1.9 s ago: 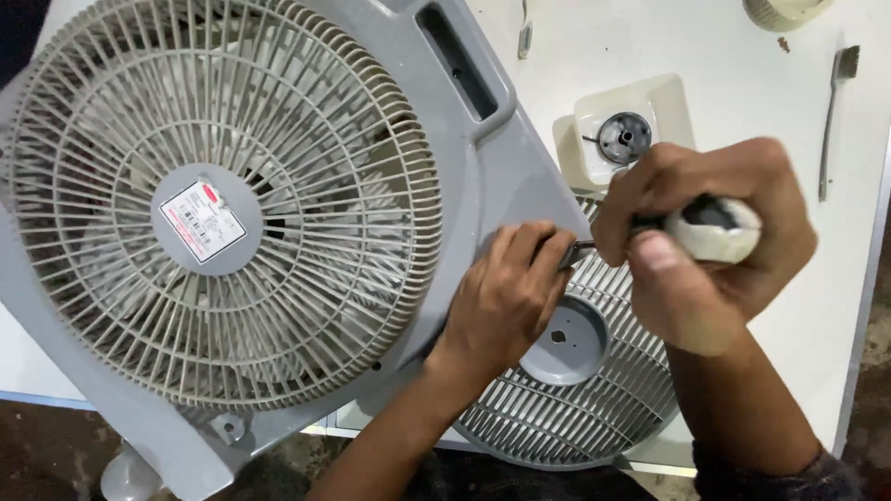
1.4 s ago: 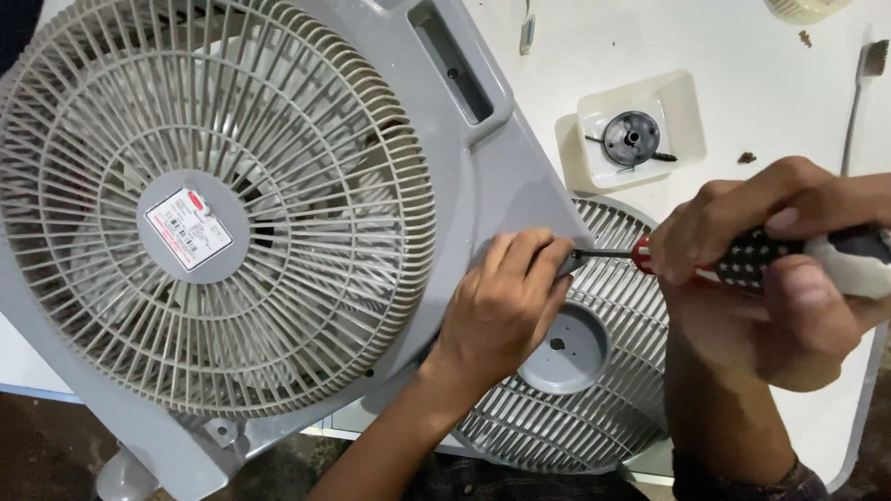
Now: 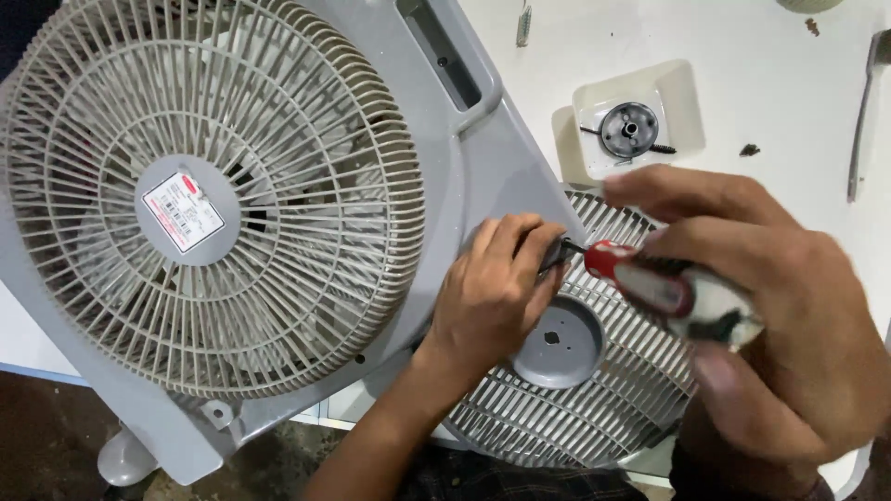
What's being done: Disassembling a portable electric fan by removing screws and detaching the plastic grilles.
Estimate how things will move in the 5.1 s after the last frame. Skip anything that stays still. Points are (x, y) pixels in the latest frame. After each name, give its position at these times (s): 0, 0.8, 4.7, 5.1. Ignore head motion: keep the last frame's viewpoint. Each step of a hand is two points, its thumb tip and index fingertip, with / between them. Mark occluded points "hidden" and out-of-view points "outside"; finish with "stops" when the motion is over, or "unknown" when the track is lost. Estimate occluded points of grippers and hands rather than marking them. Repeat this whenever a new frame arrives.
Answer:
screwdriver with stars-and-stripes handle: (647, 284) (656, 248) (676, 393) (644, 389)
small metal screw: hidden hidden (352, 403) (375, 390)
left hand: (556, 259)/(557, 228) (557, 259)/(560, 228) (343, 405)/(346, 391) (369, 407)/(360, 384)
right hand: (691, 349)/(635, 256) (639, 290)/(685, 212) (704, 417)/(704, 368) unknown

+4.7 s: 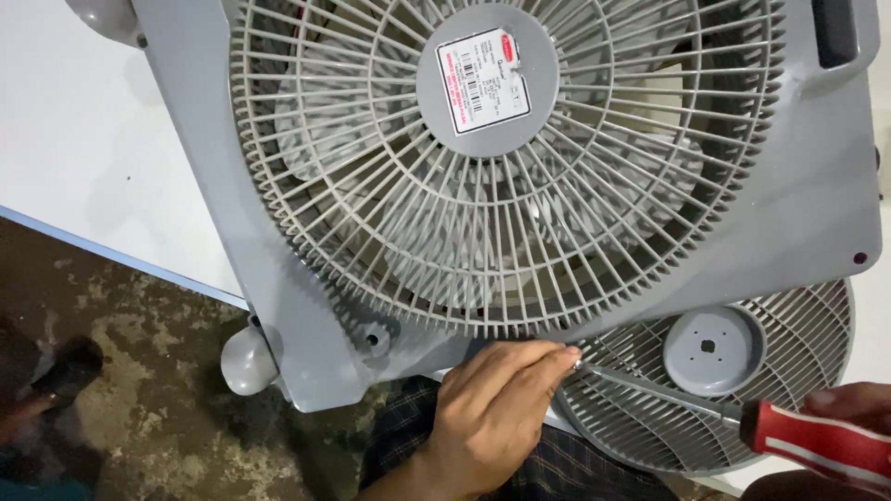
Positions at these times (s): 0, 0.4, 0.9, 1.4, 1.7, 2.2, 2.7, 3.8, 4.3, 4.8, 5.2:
screwdriver with stars-and-stripes handle: (780, 429) (774, 419) (763, 401) (747, 373) (709, 403) (622, 450) (625, 404) (642, 455) (616, 425) (611, 371) (591, 376)
small metal screw: (578, 365) (584, 356) (578, 352) (566, 316) hidden hidden hidden hidden hidden hidden hidden
left hand: (557, 364)/(574, 350) (559, 372)/(578, 345) (554, 369)/(572, 344) (541, 360)/(539, 339) (549, 363)/(543, 341) (545, 365)/(540, 349) (581, 386)/(576, 322) (575, 367)/(610, 328) (549, 349)/(551, 327) (515, 312)/(538, 301) (525, 290)/(516, 275)

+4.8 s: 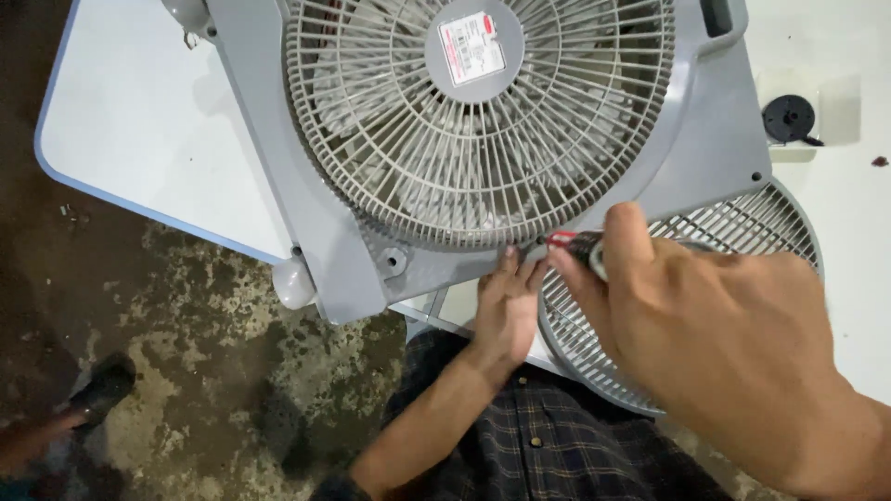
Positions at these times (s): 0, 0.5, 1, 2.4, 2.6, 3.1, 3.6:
screwdriver with stars-and-stripes handle: (579, 246) (565, 252) (604, 267) (591, 270) (600, 287) (571, 292) (590, 269)
left hand: (514, 254)/(534, 248) (525, 249)/(517, 240) (525, 250)/(521, 249) (528, 250)/(530, 239) (528, 254)/(533, 263) (537, 260)/(541, 267) (528, 248)/(523, 229)
right hand: (554, 271)/(644, 290) (539, 281)/(640, 289) (588, 288)/(586, 303) (548, 291)/(575, 243) (605, 326)/(555, 294) (529, 289)/(533, 266) (551, 284)/(560, 253)

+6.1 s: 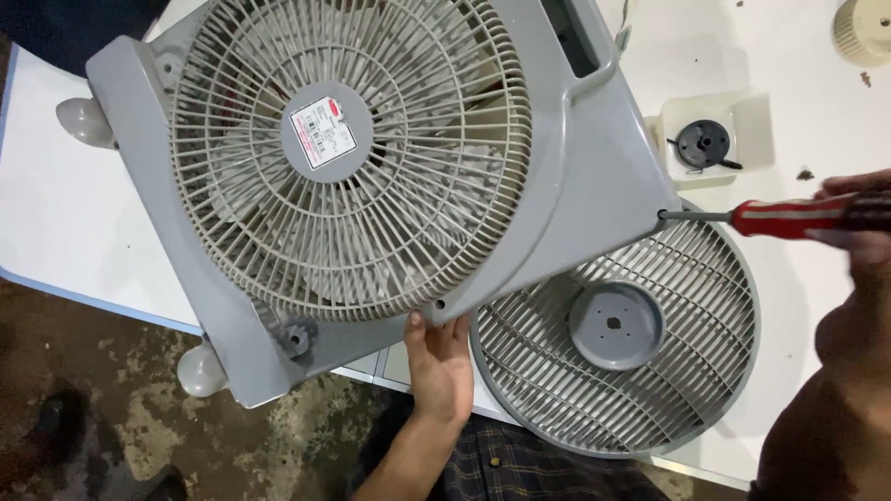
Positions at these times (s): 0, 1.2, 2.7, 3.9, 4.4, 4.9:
screwdriver with stars-and-stripes handle: (787, 218) (731, 234) (855, 206) hidden outside outside
small metal screw: hidden hidden hidden (766, 169) (748, 230) (717, 205)
left hand: (414, 317)/(425, 283) (423, 319)/(435, 288) (664, 142)/(673, 146) (755, 166)/(784, 161) (729, 234)/(767, 215) (705, 216)/(726, 197)
right hand: (819, 228)/(815, 201) (714, 255)/(773, 205) outside unknown

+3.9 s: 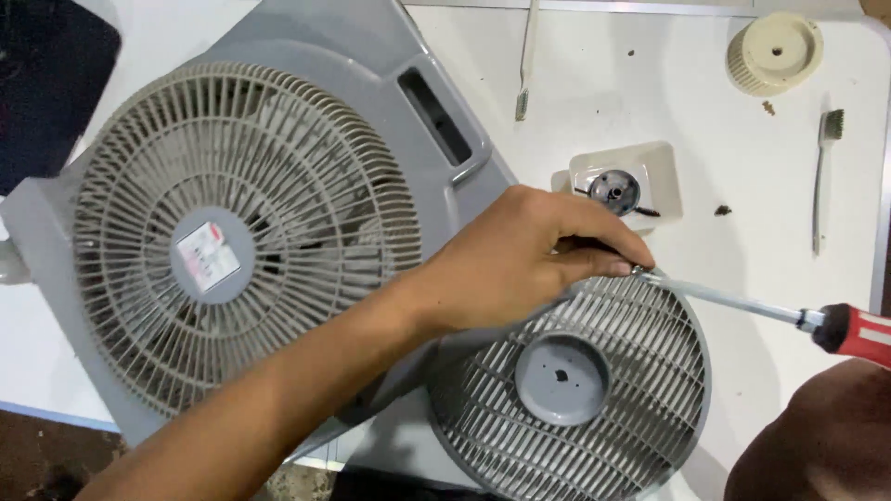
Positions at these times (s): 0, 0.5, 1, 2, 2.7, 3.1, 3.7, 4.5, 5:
screwdriver with stars-and-stripes handle: hidden (853, 412) (813, 327) (672, 318) (638, 316) (680, 305) (678, 277) (675, 329) (663, 315)
small metal screw: (638, 271) (629, 339) (612, 295) hidden hidden hidden hidden hidden hidden
left hand: (626, 270)/(654, 262) (613, 345)/(643, 323) (605, 306)/(619, 289) (550, 285)/(589, 259) (555, 302)/(604, 265) (542, 271)/(587, 276) (534, 285)/(594, 277) (548, 290)/(593, 278) (598, 300)/(599, 286)

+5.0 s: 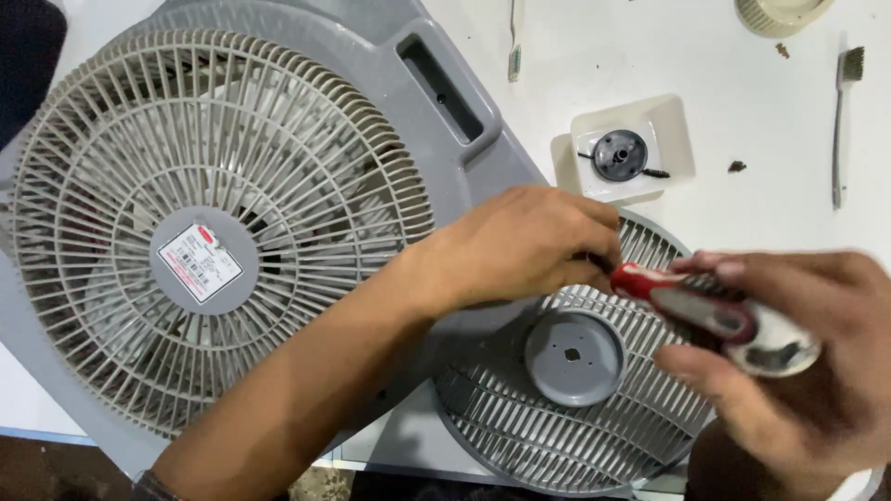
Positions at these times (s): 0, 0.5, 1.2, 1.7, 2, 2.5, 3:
screwdriver with stars-and-stripes handle: (689, 306) (698, 290) (685, 317) (696, 299) (704, 286) (694, 308) (721, 313)
left hand: (610, 287)/(611, 272) (621, 293)/(624, 283) (608, 291)/(622, 280) (607, 283)/(613, 280) (581, 256)/(623, 263) (550, 246)/(613, 251) (548, 250)/(613, 258)
right hand: (661, 359)/(739, 266) (831, 405)/(828, 283) (652, 386)/(695, 264) (698, 352)/(739, 267) (703, 330)/(770, 255) (682, 362)/(745, 301) (714, 369)/(790, 307)

